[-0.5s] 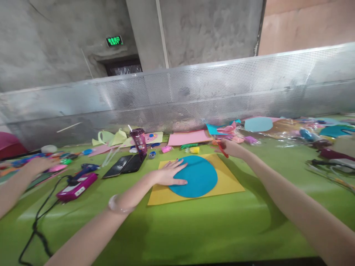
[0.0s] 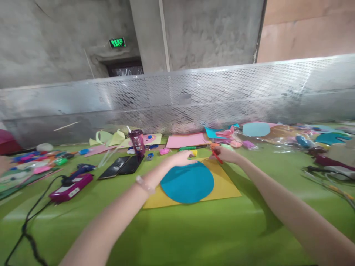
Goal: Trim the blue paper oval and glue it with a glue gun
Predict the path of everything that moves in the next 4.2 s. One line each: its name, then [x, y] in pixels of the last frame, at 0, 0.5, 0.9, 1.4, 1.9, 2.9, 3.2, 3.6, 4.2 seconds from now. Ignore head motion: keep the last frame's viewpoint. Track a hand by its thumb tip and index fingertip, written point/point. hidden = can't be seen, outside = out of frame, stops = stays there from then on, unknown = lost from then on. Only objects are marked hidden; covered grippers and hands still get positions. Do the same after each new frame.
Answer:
red-handled scissors: [216, 155] [223, 156] [229, 157] [232, 156] stops
left hand: [197, 162]/[195, 158] [211, 161]/[207, 157] [209, 153]/[208, 154] [210, 151]/[210, 151] [210, 150]/[210, 151] [210, 151]/[210, 152] stops

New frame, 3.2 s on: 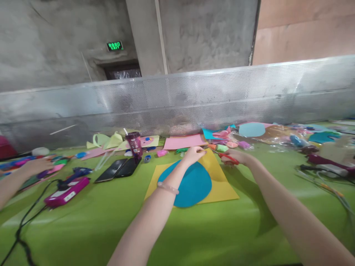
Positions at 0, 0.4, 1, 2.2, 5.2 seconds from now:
yellow paper sheet: [191, 181] [191, 181] [191, 182] [192, 182] [203, 170]
left hand: [206, 152]/[206, 153] [206, 152]/[206, 154] [207, 153]/[206, 155] [207, 154]/[207, 156] [208, 137]/[202, 142]

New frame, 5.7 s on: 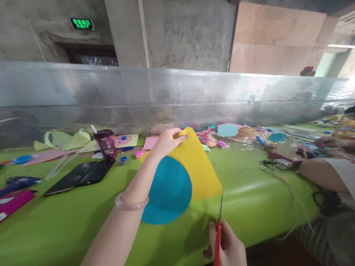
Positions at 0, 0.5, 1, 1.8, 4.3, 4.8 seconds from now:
yellow paper sheet: [184, 169] [184, 170] [184, 169] [184, 169] [176, 181] [176, 180]
red-handled scissors: [219, 225] [218, 224] [217, 224] [231, 230] [209, 196] hidden
left hand: [189, 135]/[185, 140] [189, 135]/[185, 140] [188, 135]/[185, 140] [188, 136]/[183, 141] [122, 219]/[124, 199] [134, 203]/[139, 193]
right hand: [209, 221]/[212, 237] [208, 220]/[211, 236] [206, 219]/[210, 236] [224, 216]/[220, 233] [196, 203]/[199, 199] unknown

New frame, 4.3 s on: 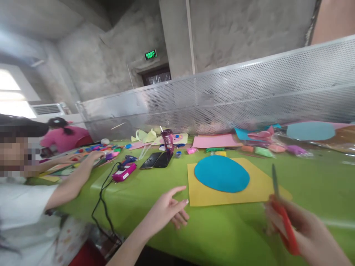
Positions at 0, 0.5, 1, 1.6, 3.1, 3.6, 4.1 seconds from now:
yellow paper sheet: [233, 183] [233, 183] [233, 187] [234, 189] [237, 193] [226, 193] [226, 194]
red-handled scissors: [281, 213] hidden hidden [215, 241] [213, 240] outside [227, 223]
left hand: [187, 200]/[185, 187] [194, 192]/[197, 186] [194, 197]/[197, 192] [193, 198]/[195, 193] [192, 199]/[194, 196] [178, 202]/[181, 198] [178, 191]/[180, 182]

